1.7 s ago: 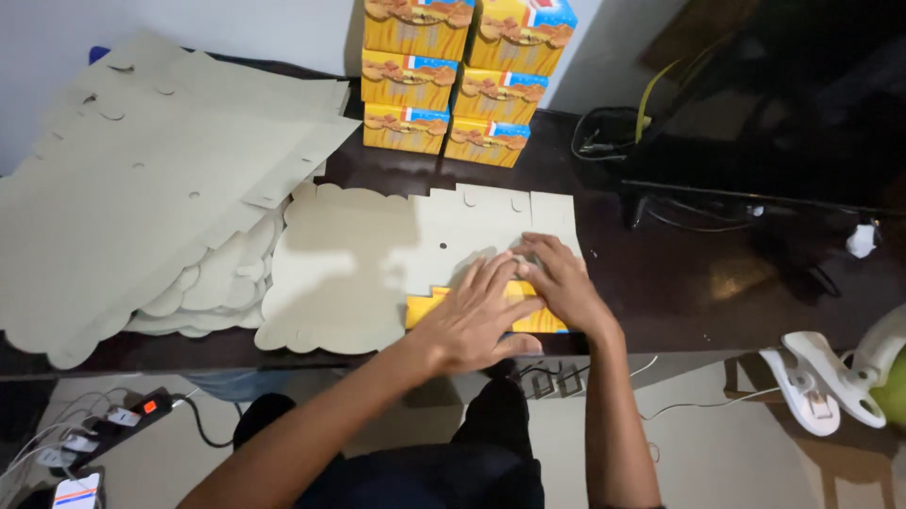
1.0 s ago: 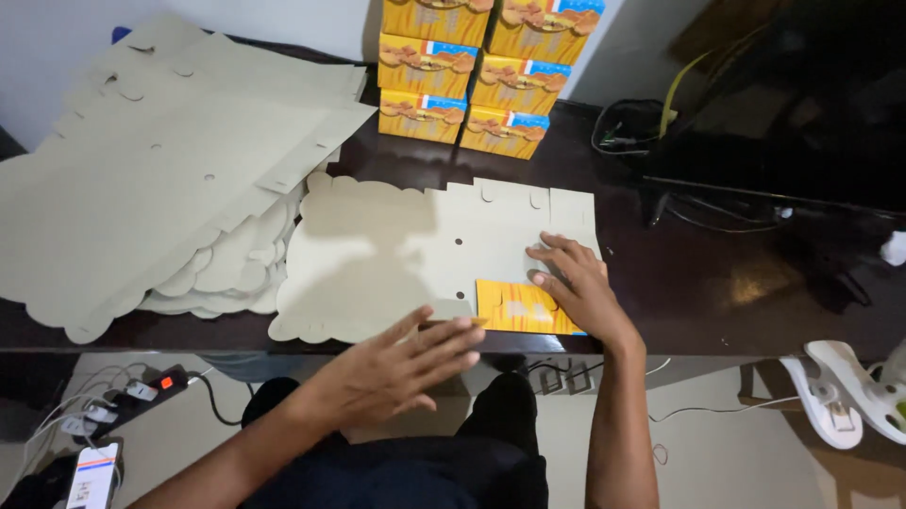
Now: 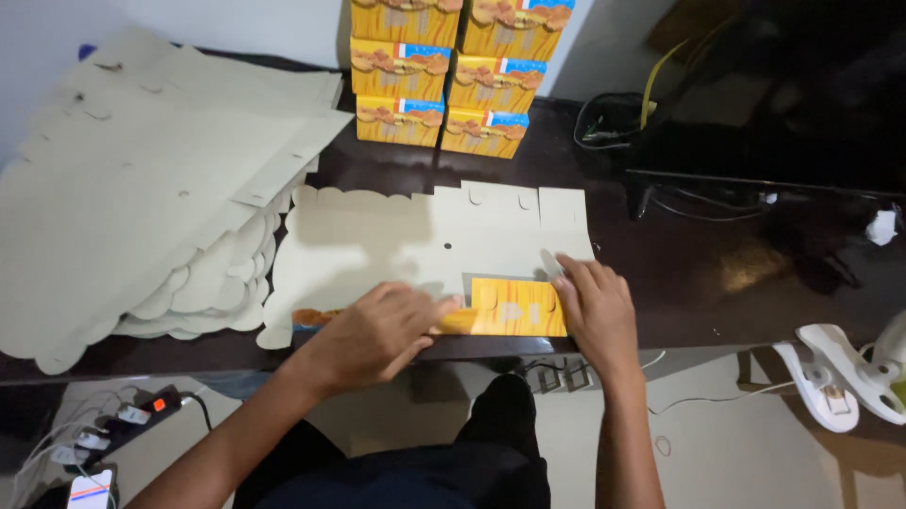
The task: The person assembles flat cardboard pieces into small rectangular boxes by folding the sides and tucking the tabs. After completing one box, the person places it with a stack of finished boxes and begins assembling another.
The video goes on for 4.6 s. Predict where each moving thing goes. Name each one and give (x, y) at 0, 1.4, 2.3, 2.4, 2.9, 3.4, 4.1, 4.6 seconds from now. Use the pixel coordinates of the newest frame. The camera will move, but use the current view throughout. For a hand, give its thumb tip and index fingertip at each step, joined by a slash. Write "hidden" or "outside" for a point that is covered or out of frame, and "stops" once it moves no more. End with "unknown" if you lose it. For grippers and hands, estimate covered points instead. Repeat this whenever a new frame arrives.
yellow and blue printed cardboard martabak box blank: (429, 264) (461, 293) (424, 259) (426, 255) (433, 241) (443, 228) (442, 241) (438, 241)
left hand: (436, 343)/(450, 311) (427, 415)/(439, 384) (552, 343)/(538, 332) (547, 329)/(546, 305) (559, 280)/(544, 295) (525, 363)/(549, 301) (541, 307)/(534, 300) (530, 288)/(529, 287)
right hand: (556, 281)/(556, 260) (425, 427)/(419, 409) (571, 310)/(584, 272) (560, 312)/(587, 263) (555, 336)/(577, 289) (591, 324)/(601, 277) (589, 322)/(574, 323) (595, 323)/(588, 323)

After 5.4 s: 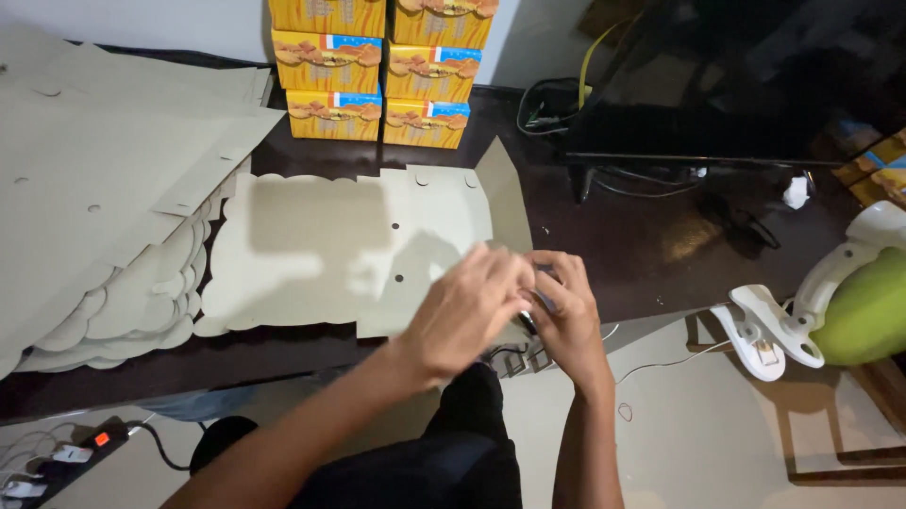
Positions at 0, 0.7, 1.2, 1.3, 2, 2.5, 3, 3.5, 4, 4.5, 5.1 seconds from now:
yellow and blue printed cardboard martabak box blank: (379, 252) (367, 244) (365, 246) (362, 245) (362, 241) (358, 240) (359, 238) (359, 240) (370, 235) (368, 238) (375, 224)
left hand: (528, 306)/(521, 289) (504, 268)/(507, 270) (486, 263)/(506, 263) (481, 267)/(507, 263) (485, 289)/(501, 266) (486, 290)/(496, 277) (485, 280)/(494, 277) (479, 267)/(488, 247) (448, 263)/(469, 249) (412, 354)/(411, 290) (412, 275)/(420, 274)
right hand: (516, 293)/(520, 288) (499, 321)/(488, 313) (505, 274)/(498, 278) (501, 272)/(496, 277) (493, 281)/(516, 241) (492, 290)/(497, 262) (490, 281)/(498, 267) (491, 273)/(506, 277) (482, 298)/(486, 283) (460, 265)/(455, 240) (488, 266)/(470, 273)

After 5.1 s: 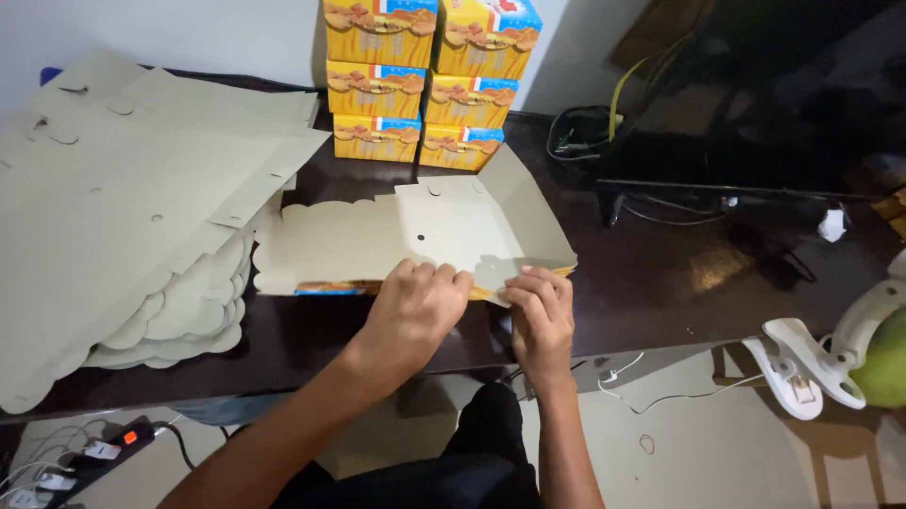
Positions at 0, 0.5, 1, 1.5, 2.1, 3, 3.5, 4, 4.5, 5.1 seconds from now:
yellow and blue printed cardboard martabak box blank: (411, 243) (436, 261) (445, 240) (469, 217) (472, 204) (463, 231) (461, 224) (439, 240) (451, 222) (455, 190)
left hand: (443, 293)/(450, 293) (461, 320)/(470, 308) (513, 299)/(510, 303) (504, 259)/(498, 267) (510, 258)/(510, 258) (472, 316)/(470, 238) (444, 260)/(448, 267) (469, 348)/(462, 334) (533, 258)/(538, 244) (527, 198)/(521, 183)
right hand: (518, 288)/(501, 295) (544, 286)/(529, 294) (541, 302)/(536, 306) (535, 280)/(530, 291) (515, 284)/(502, 287) (545, 274)/(538, 280) (544, 277)/(530, 286) (514, 300)/(510, 309) (524, 287)/(529, 289) (537, 284)/(539, 280)

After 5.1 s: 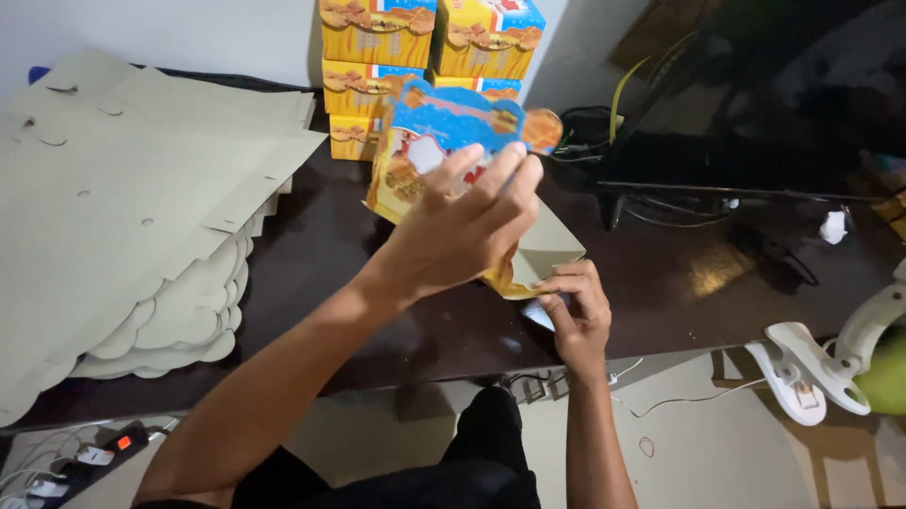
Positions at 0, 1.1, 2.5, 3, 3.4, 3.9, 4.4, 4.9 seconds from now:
yellow and blue printed cardboard martabak box blank: (456, 195) (435, 298) (502, 268) (450, 221) (478, 234) (475, 232) (482, 232) (424, 250)
left hand: (531, 205)/(525, 188) (351, 250)/(367, 259) (402, 286)/(391, 295) (372, 236)/(371, 256) (409, 220)/(390, 233) (427, 228)/(376, 186) (454, 293)/(398, 180) (391, 336)/(338, 314)
right hand: (540, 291)/(542, 287) (531, 287)/(532, 316) (550, 302)/(557, 312) (548, 291)/(554, 302) (530, 370)/(541, 302) (509, 313)/(541, 305) (507, 312)/(538, 308) (465, 351)/(464, 339)

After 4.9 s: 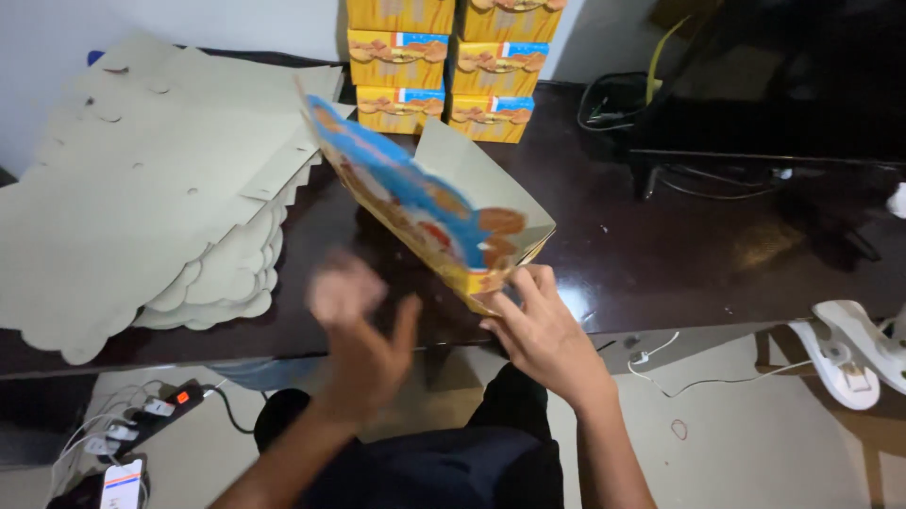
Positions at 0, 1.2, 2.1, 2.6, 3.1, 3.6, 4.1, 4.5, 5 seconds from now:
yellow and blue printed cardboard martabak box blank: (446, 219) (398, 233) (449, 198) (455, 190) (460, 188) (464, 184) (456, 188) stops
left hand: (413, 303)/(362, 279) (410, 284)/(416, 277) (498, 277)/(493, 299) (520, 253)/(522, 253) (524, 250)/(525, 250) (520, 292)/(524, 291) (460, 274)/(469, 257) (442, 264)/(455, 267) (434, 265)/(450, 270)
right hand: (485, 320)/(485, 308) (499, 292)/(487, 300) (491, 307)/(499, 312) (486, 301)/(498, 304) (496, 288)/(501, 296) (501, 287)/(513, 298) (480, 300)/(527, 259) (547, 247)/(541, 217) (527, 253)/(525, 225)

